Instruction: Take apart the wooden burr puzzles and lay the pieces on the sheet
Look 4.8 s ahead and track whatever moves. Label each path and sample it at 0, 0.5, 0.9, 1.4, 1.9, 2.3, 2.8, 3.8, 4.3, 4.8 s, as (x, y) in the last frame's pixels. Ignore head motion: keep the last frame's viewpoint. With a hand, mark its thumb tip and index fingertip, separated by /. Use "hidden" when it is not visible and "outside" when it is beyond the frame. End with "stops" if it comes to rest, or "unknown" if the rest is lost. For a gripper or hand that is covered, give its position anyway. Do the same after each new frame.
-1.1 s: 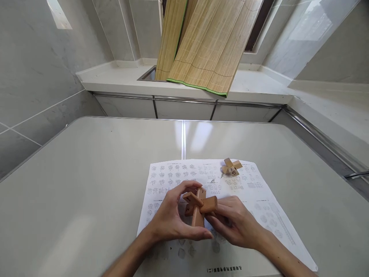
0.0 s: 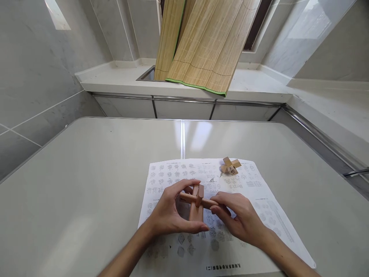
flat brown notched wooden piece, marked 1: (199, 201) (199, 201) (198, 201) (197, 202) (194, 204) (201, 209) (203, 203) (204, 199) stops
left hand: (210, 234)/(202, 184) (211, 236)/(202, 185) (212, 234)/(202, 185) (212, 237)/(202, 185) (206, 219)/(203, 185) (212, 236)/(203, 185) (214, 235)/(203, 185) (213, 233)/(203, 184) (212, 231)/(203, 187) (211, 230)/(203, 185)
right hand: (213, 206)/(213, 213) (210, 207)/(207, 208) (212, 204)/(207, 205) (214, 205)/(207, 206) (212, 206)/(207, 203) (208, 201)/(212, 213) (211, 197)/(210, 210) (218, 190)/(208, 191) (211, 200)/(208, 202) (213, 199)/(208, 199)

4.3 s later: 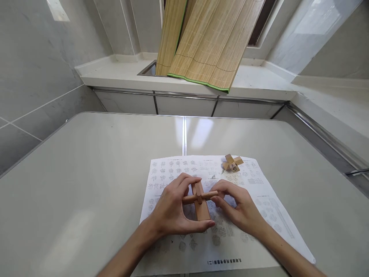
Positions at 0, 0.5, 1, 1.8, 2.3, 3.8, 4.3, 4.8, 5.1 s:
flat brown wooden piece with C-shaped notch: (200, 202) (200, 201) (199, 200) (197, 199) (191, 192) (167, 171) stops
flat brown wooden piece with closed slot, marked 2: (198, 197) (199, 197) (199, 197) (197, 194) hidden (203, 192) (206, 196) stops
flat brown notched wooden piece, marked 1: (204, 196) (205, 195) (205, 195) (204, 195) (205, 196) (208, 192) (212, 194) stops
left hand: (213, 227)/(204, 183) (212, 226)/(205, 181) (212, 226)/(204, 181) (210, 222)/(201, 182) (206, 211)/(194, 172) (182, 172)/(192, 170) (193, 188)/(205, 180) (195, 204)/(205, 179) (196, 200)/(204, 178)
right hand: (212, 196)/(209, 198) (214, 195)/(210, 195) (214, 195)/(208, 194) (214, 195)/(212, 198) (213, 196)/(208, 198) (218, 186)/(216, 191) (219, 187)/(214, 194) stops

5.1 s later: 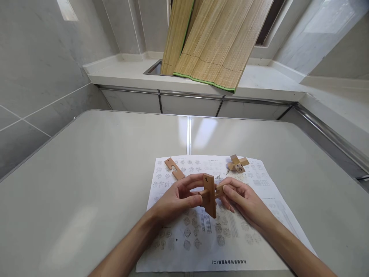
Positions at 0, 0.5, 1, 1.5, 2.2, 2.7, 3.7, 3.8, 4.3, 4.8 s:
flat brown wooden piece with closed slot, marked 2: (209, 195) (207, 194) (202, 192) (202, 192) (199, 192) (197, 189) (173, 169) (166, 164) (156, 160) (156, 162)
flat brown notched wooden piece, marked 1: (216, 192) (214, 192) (213, 189) (213, 189) (212, 188) (212, 188) (212, 183) stops
left hand: (202, 198)/(210, 176) (202, 195)/(208, 175) (200, 191)/(205, 175) (201, 190)/(205, 175) (198, 184)/(202, 175) (197, 181)/(200, 172) (173, 164)/(178, 158) (171, 164)/(174, 156) (171, 169)/(161, 152) (175, 173)/(162, 154)
right hand: (222, 186)/(218, 194) (221, 186)/(216, 191) (220, 186)/(215, 191) (219, 186)/(215, 191) (220, 187)/(217, 192) (220, 186)/(218, 194) (220, 182)/(219, 187) (221, 181)/(218, 183) stops

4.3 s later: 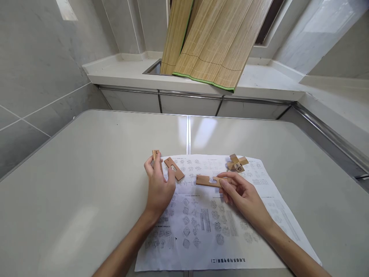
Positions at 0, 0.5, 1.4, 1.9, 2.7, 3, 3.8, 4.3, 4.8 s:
flat brown wooden piece with closed slot, marked 2: (156, 160) (155, 162) (165, 163) (163, 167) stops
flat brown notched wooden piece, marked 1: (212, 182) (211, 181) (202, 180) (202, 187) (179, 161) stops
left hand: (171, 168)/(161, 152) (174, 172)/(162, 154) (187, 176)/(185, 165) (204, 197)/(204, 177) (181, 179)/(191, 169) (196, 191)/(205, 192) (199, 195)/(205, 201) stops
right hand: (221, 179)/(217, 180) (220, 180)/(217, 180) (212, 190)/(207, 181) (210, 196)/(204, 185) (214, 190)/(208, 190) (224, 177)/(223, 169) (230, 173)/(237, 159) (229, 174)/(236, 163) (229, 175)/(232, 171)

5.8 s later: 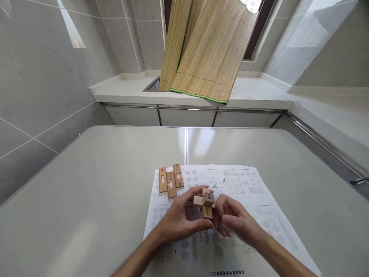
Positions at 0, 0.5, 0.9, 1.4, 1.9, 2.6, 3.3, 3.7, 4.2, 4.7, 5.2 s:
light wooden notched block: (207, 206) (198, 196) (201, 201) (203, 212) (202, 212) (202, 211) (204, 209) (202, 206) (201, 204) (202, 204) (200, 201)
light wooden notched block: (203, 202) (197, 193) (196, 197) (203, 210) (204, 210) (204, 206) (206, 205) (205, 205) (206, 205) (207, 203) (196, 202)
light wooden notched block with marked end: (209, 199) (200, 189) (206, 195) (200, 204) (200, 205) (199, 202) (201, 199) (199, 196) (197, 196) (199, 197) (202, 198)
left hand: (214, 229)/(210, 189) (206, 210)/(200, 184) (209, 217)/(204, 190) (211, 234)/(210, 202) (213, 238)/(209, 201) (217, 232)/(206, 198) (216, 226)/(208, 193) (214, 221)/(205, 191) (211, 218)/(203, 189) (211, 219)/(205, 189) (210, 215)/(202, 187)
right hand: (223, 216)/(221, 218) (213, 204)/(206, 191) (211, 203)/(204, 204) (206, 217)/(207, 224) (205, 216)/(205, 221) (206, 210)/(203, 204) (208, 206)/(202, 201) (208, 214)/(201, 199) (206, 215)/(201, 197) (209, 208)/(202, 196) (211, 202)/(204, 197)

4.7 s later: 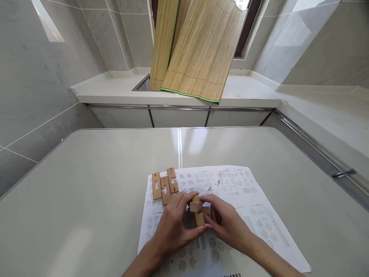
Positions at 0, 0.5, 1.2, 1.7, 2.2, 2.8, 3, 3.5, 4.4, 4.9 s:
light wooden notched block: (198, 213) (196, 211) (197, 216) (190, 206) (192, 207) (192, 210) (192, 210) (190, 216) hidden hidden
light wooden notched block: (204, 211) (192, 211) (204, 207) (200, 204) (199, 205) (198, 207) (199, 207) (196, 215) hidden hidden
light wooden notched block with marked end: (195, 206) (199, 207) (203, 194) (205, 195) (204, 198) (201, 199) (201, 199) (200, 211) (187, 215) (181, 215)
left hand: (208, 227)/(201, 196) (207, 224)/(198, 195) (206, 231)/(198, 200) (200, 215)/(188, 194) (198, 215)/(188, 192) (200, 221)/(193, 195) (201, 221)/(194, 195) (201, 222)/(203, 198) (192, 214)/(199, 202) (187, 221)/(196, 202)
right hand: (206, 215)/(198, 203) (208, 209)/(200, 204) (210, 200)/(207, 199) (209, 201)/(211, 202) (208, 203)/(213, 207) (207, 205)/(209, 206) (207, 206)/(209, 208) (205, 212)/(201, 211) (204, 215)/(196, 212) (205, 215)/(198, 213)

